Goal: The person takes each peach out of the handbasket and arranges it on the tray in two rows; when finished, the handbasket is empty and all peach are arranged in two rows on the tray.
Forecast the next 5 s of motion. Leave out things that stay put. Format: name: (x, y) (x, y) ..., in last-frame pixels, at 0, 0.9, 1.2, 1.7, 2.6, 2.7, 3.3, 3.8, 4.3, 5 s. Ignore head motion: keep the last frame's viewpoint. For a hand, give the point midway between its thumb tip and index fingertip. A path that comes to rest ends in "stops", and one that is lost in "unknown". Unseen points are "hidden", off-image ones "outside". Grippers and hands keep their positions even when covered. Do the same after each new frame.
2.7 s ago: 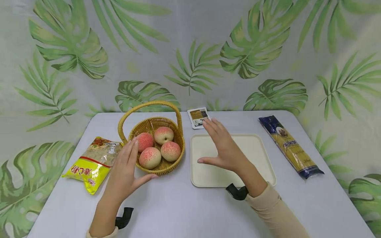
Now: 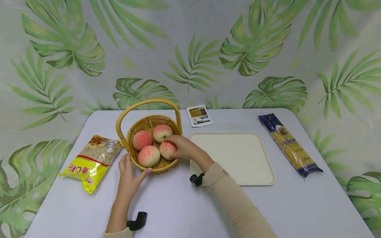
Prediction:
pink and cream peach: (168, 150) (188, 134) (207, 136) (211, 140) stops
right hand: (169, 149) (191, 134) (208, 135) (212, 137) (203, 128) (196, 128) (170, 140) (163, 144) (158, 145) (152, 149)

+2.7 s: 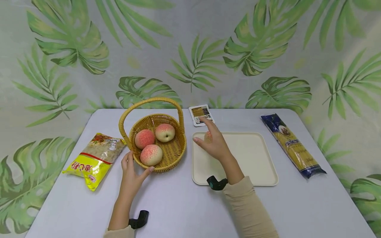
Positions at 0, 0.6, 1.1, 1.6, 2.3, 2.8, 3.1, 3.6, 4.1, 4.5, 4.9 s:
pink and cream peach: (151, 155) (151, 155) (151, 155) (151, 155) (151, 155) (151, 155) (151, 155) (155, 147) (185, 134) (224, 130) (237, 138)
right hand: (199, 128) (172, 139) (165, 143) (160, 144) (154, 148) (152, 151) (152, 151) (157, 143) (190, 133) (228, 129) (240, 135)

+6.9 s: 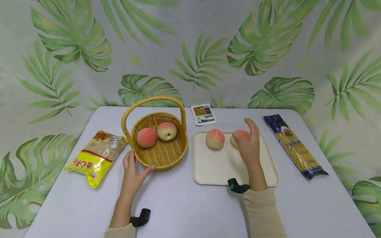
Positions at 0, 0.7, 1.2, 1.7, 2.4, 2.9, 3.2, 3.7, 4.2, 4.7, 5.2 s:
pink and cream peach: (167, 132) (167, 132) (167, 132) (167, 131) (165, 134) (164, 137) (162, 136) (166, 134) (203, 139) (218, 160) (218, 163)
right hand: (241, 127) (181, 130) (169, 131) (167, 128) (165, 131) (164, 134) (163, 133) (167, 132) (206, 140) (221, 158) (220, 161)

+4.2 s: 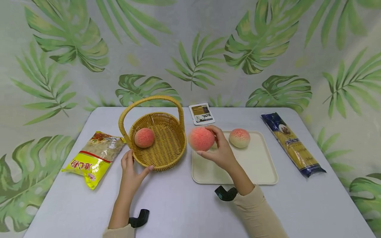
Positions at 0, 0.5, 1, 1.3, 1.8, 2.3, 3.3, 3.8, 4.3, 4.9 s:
pink and cream peach: (201, 139) (217, 159) stops
right hand: (204, 139) (219, 157) (218, 161) (217, 161) (219, 160) (219, 159) (209, 144) (171, 132) (159, 133) (154, 135)

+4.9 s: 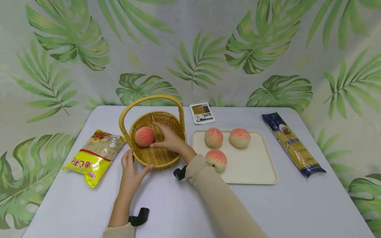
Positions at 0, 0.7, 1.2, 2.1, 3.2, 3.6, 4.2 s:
pink and cream peach: (145, 137) (144, 137) (145, 138) (146, 145) (191, 136) (230, 146) (247, 162)
right hand: (155, 134) (150, 135) (150, 139) (148, 143) (191, 135) (230, 143) (247, 158)

